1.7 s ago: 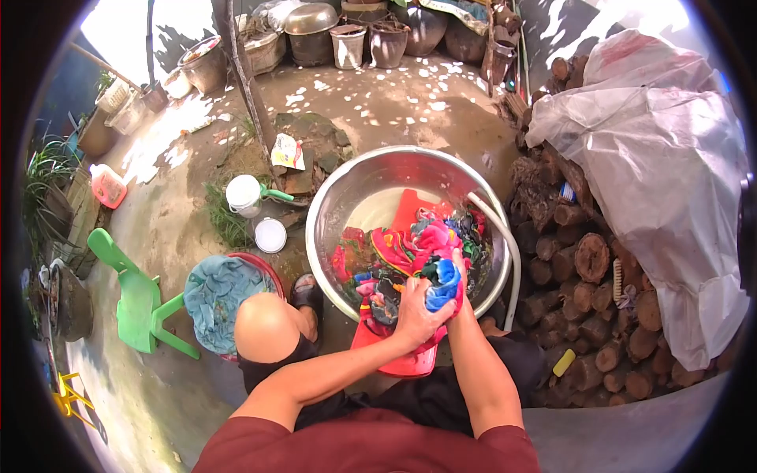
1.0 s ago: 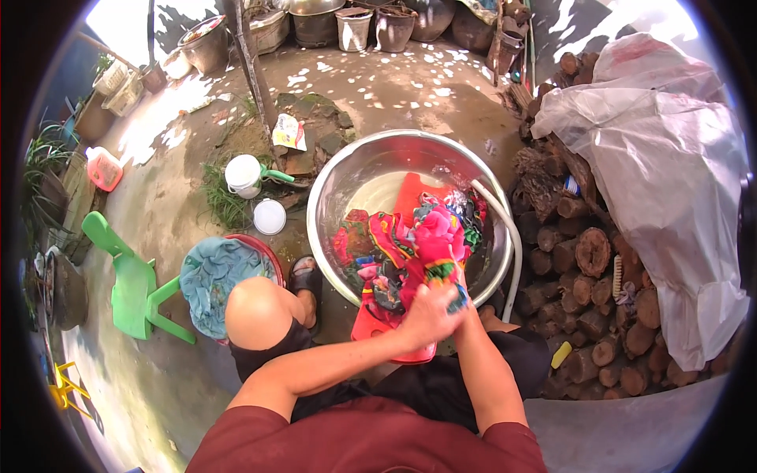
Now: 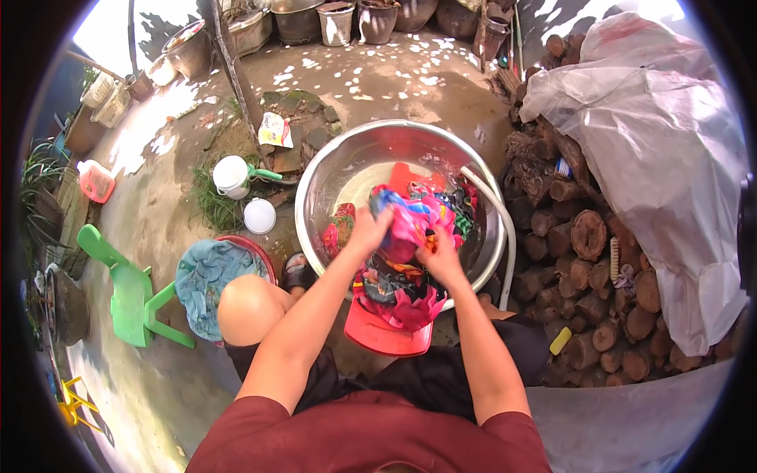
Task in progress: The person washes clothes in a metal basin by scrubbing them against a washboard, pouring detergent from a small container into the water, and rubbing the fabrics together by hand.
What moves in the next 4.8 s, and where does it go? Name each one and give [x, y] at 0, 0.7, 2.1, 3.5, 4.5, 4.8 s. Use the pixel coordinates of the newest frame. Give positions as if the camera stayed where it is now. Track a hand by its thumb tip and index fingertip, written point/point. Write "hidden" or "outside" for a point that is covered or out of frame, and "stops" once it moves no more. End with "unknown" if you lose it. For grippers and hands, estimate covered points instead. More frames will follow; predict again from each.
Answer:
colorful floral cloth: [406, 242] [399, 235] [399, 231] [397, 222] [398, 225] [404, 206]
left hand: [397, 210]/[387, 204] [416, 236]/[413, 223] [409, 283]/[400, 284] [388, 254]/[382, 246] [382, 287]/[374, 258] [362, 195]/[366, 191]
right hand: [415, 250]/[434, 224] [448, 222]/[428, 223] [412, 280]/[416, 272] [395, 251]/[400, 251] [409, 270]/[418, 263] [468, 180]/[462, 175]

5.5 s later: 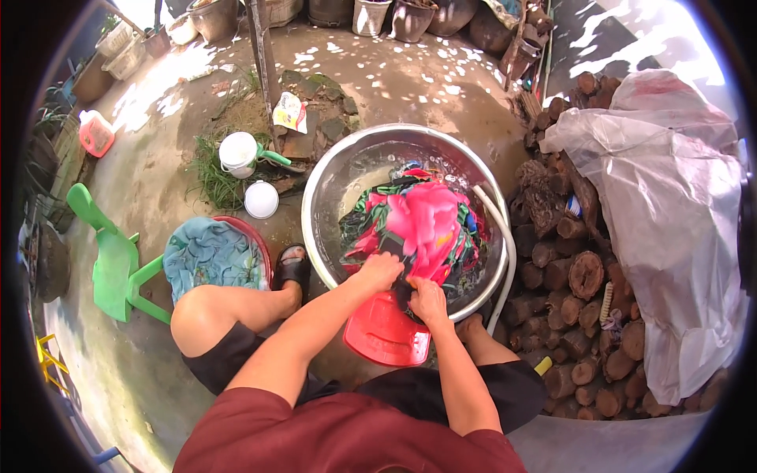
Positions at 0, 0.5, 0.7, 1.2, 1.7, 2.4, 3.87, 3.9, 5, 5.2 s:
small white detergent tub: [239, 154] [239, 154] [239, 154] [239, 154] [235, 159] [391, 229] [421, 267] [419, 267] [383, 295] [381, 290]
left hand: [390, 280]/[402, 267] [281, 213]/[280, 205] [236, 217]/[234, 210] [240, 187]/[235, 174] [231, 178]/[232, 176] [339, 249]/[355, 242] [397, 258]/[387, 247] [396, 258]/[386, 247] [365, 278]/[358, 270] [362, 274]/[356, 266]
right hand: [413, 294]/[413, 277] [381, 297]/[396, 269] [381, 293]/[397, 268] [383, 299]/[398, 274] [383, 295]/[398, 270] [407, 240]/[413, 211] [404, 269]/[403, 262] [403, 268]/[401, 262] [378, 317]/[385, 316] [376, 311]/[380, 310]

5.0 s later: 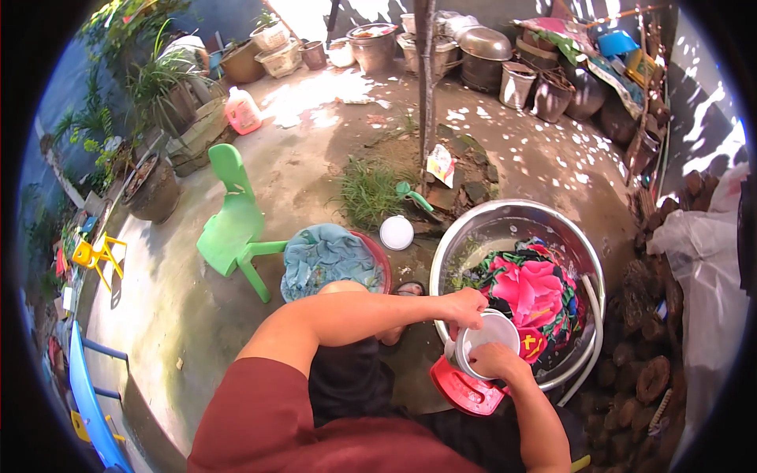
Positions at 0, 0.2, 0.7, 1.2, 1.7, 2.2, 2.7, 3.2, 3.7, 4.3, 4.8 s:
colorful floral cloth: [528, 293] [528, 293] [528, 293] [528, 293] [528, 293] [528, 293] [521, 311] [524, 313] [522, 310] [523, 308] [518, 315]
small white detergent tub: [485, 344] [485, 340] [483, 348] [474, 335] [464, 327] [395, 211] [382, 189] [390, 181] stops
left hand: [476, 325]/[472, 317] [475, 322]/[471, 313] [472, 326]/[473, 320] [463, 317]/[465, 312] [454, 314]/[452, 308] [378, 211]/[376, 208] [376, 196]/[375, 199] [474, 268]/[475, 255] [503, 290]/[496, 281] [503, 394]/[501, 391] [484, 312]/[486, 315]
right hand: [470, 364]/[474, 366] [469, 359]/[472, 360] [464, 363]/[470, 365] [459, 358]/[469, 363] [455, 336]/[466, 349] [529, 299]/[520, 321] [505, 334]/[500, 350] [491, 331]/[491, 341] [486, 327]/[487, 339] [571, 332]/[560, 349] [485, 348]/[496, 334]

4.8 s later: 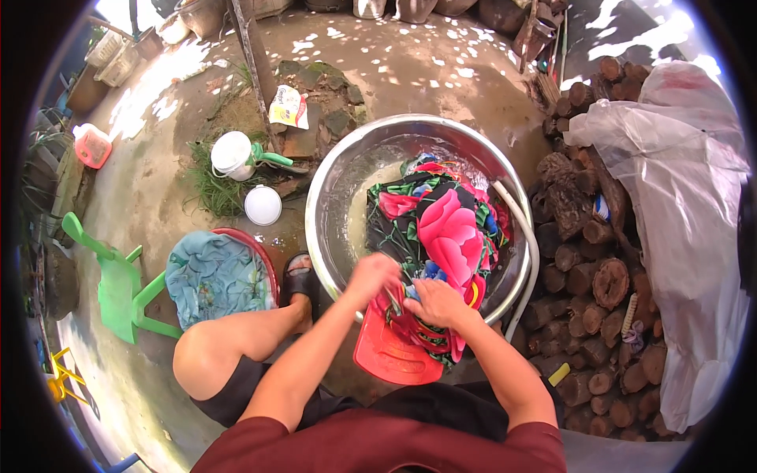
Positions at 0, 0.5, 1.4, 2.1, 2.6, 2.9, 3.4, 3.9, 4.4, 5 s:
colorful floral cloth: [435, 248] [442, 242] [444, 242] [440, 240] [439, 238] [435, 241] [438, 235] [448, 235] [449, 240] [442, 240]
left hand: [392, 264]/[396, 266] [397, 226]/[390, 224] [432, 299]/[423, 295] [427, 239]/[425, 235] [421, 242]/[414, 240] [381, 226]/[367, 223] [435, 267]/[430, 258] [437, 282]/[427, 274] [426, 318]/[419, 308] [405, 268]/[398, 256]
right hand: [409, 303]/[417, 281] [418, 289]/[427, 288] [406, 334]/[399, 321] [402, 328]/[395, 313] [400, 321]/[395, 308] [410, 307]/[432, 278] [409, 299]/[441, 271] [412, 303]/[448, 272] [416, 302]/[452, 271] [428, 288]/[436, 272]

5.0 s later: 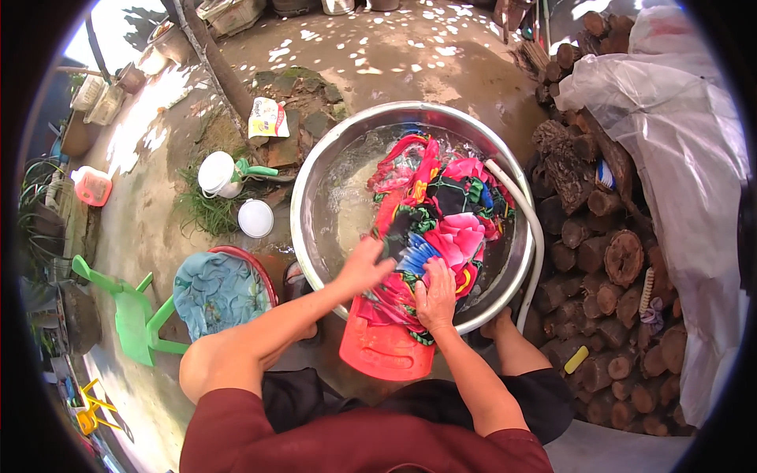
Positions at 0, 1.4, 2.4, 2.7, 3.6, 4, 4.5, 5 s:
colorful floral cloth: [431, 231] [423, 241] [431, 234] [451, 240] [437, 235] [446, 248] [429, 238] [425, 249]
left hand: [395, 265]/[386, 253] [375, 260]/[374, 259] [385, 249]/[370, 244] [456, 332]/[445, 313] [413, 284]/[397, 256] [471, 325]/[453, 323] [384, 262]/[360, 242] [405, 258]/[395, 251]
right hand: [422, 283]/[428, 265] [431, 259]/[433, 263] [417, 278]/[413, 267] [457, 270]/[438, 278] [439, 288]/[440, 286] [446, 277]/[431, 276] [439, 275]/[454, 264] [432, 271]/[417, 268]

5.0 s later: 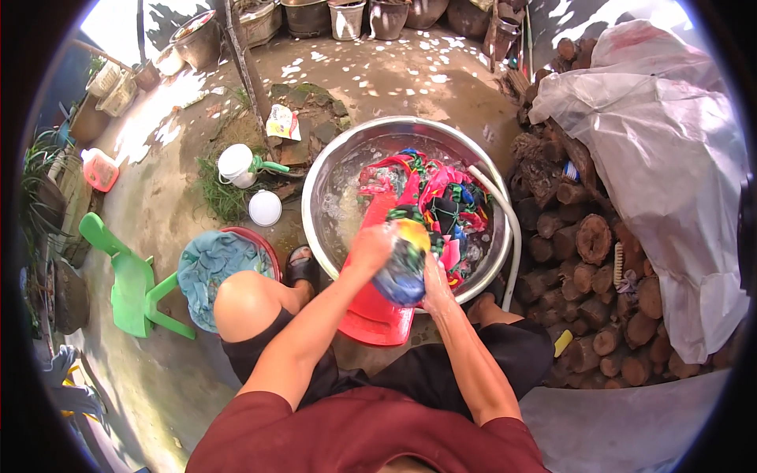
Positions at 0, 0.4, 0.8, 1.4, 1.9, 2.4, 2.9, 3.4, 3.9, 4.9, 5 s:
colorful floral cloth: [419, 227] [420, 224] [432, 199] [408, 226] [405, 224] [410, 215] [417, 218] [420, 218] [422, 215] stops
left hand: [402, 232]/[393, 230] [399, 281]/[400, 248] [412, 158]/[403, 153] [373, 274]/[371, 274] [391, 278]/[386, 269] [387, 246]/[391, 233] [410, 243]/[405, 239] [393, 289]/[400, 273] [394, 248]/[395, 238] [405, 222]/[399, 217] [398, 220]/[390, 218]
right hand: [424, 247]/[411, 246] [410, 284]/[427, 267] [479, 221]/[480, 232] [431, 267]/[430, 259] [396, 274]/[395, 262] [407, 236]/[419, 230] [415, 248]/[417, 250] [401, 288]/[404, 272] [403, 251]/[406, 238] [411, 222]/[416, 218] [408, 229]/[410, 224]

